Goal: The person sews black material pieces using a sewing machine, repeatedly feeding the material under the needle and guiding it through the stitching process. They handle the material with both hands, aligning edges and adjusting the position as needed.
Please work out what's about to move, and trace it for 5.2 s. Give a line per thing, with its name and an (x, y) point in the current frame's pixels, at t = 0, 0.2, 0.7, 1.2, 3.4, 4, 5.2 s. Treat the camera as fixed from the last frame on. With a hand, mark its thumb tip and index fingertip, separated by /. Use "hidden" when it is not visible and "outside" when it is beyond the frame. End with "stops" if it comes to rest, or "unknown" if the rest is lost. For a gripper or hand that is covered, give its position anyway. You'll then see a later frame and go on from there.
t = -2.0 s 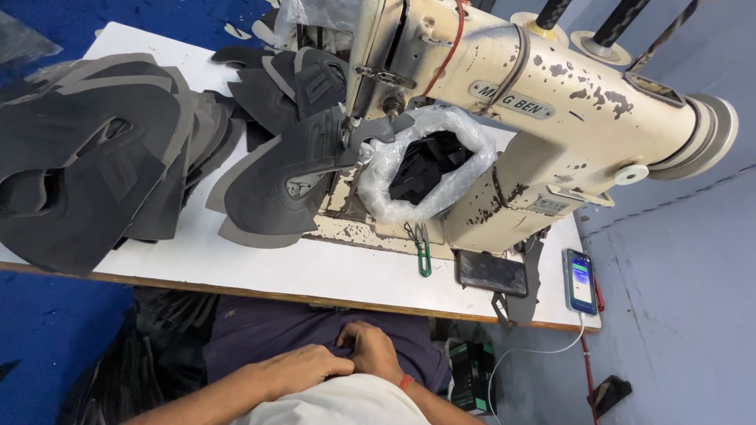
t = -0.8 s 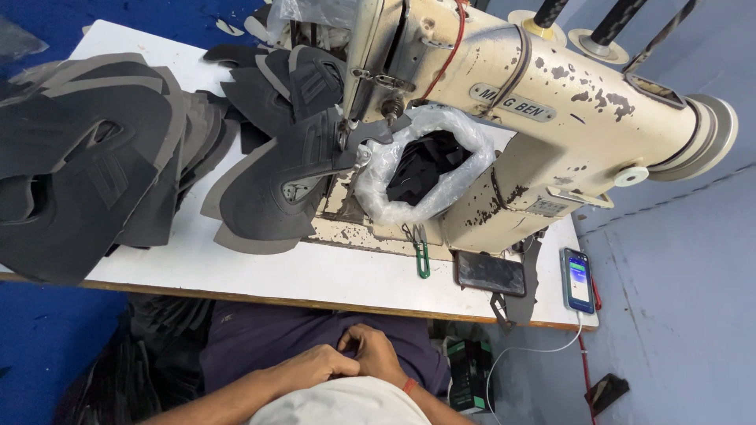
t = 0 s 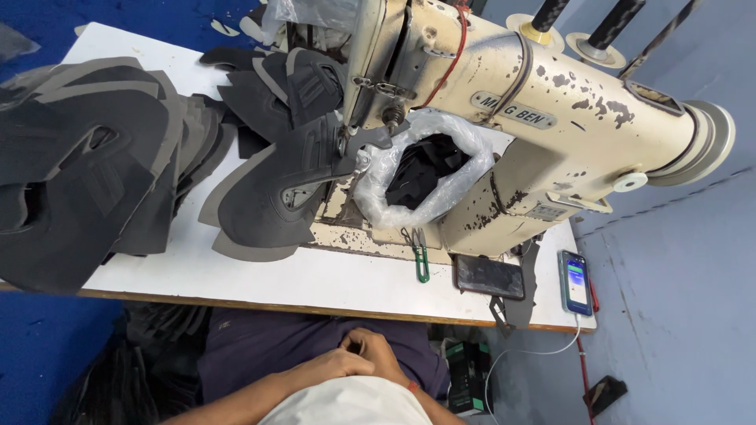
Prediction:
left hand: (363, 385)/(351, 381) (357, 382)/(360, 379) (345, 389)/(350, 384) (321, 379)/(299, 384) (331, 173)/(334, 183) (329, 187)/(336, 191) (339, 171)/(342, 180)

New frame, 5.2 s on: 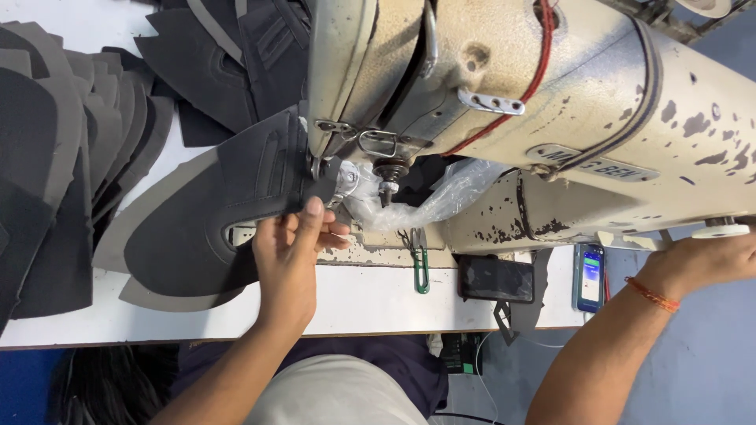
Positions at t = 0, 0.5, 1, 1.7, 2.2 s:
black shoe upper with grey edging: (215, 214) (193, 207) (187, 197) (190, 160) (189, 150)
left hand: (314, 205)/(320, 211) (315, 194)/(315, 215) (314, 195)/(315, 212) (309, 191)/(306, 199) (301, 193)/(306, 210)

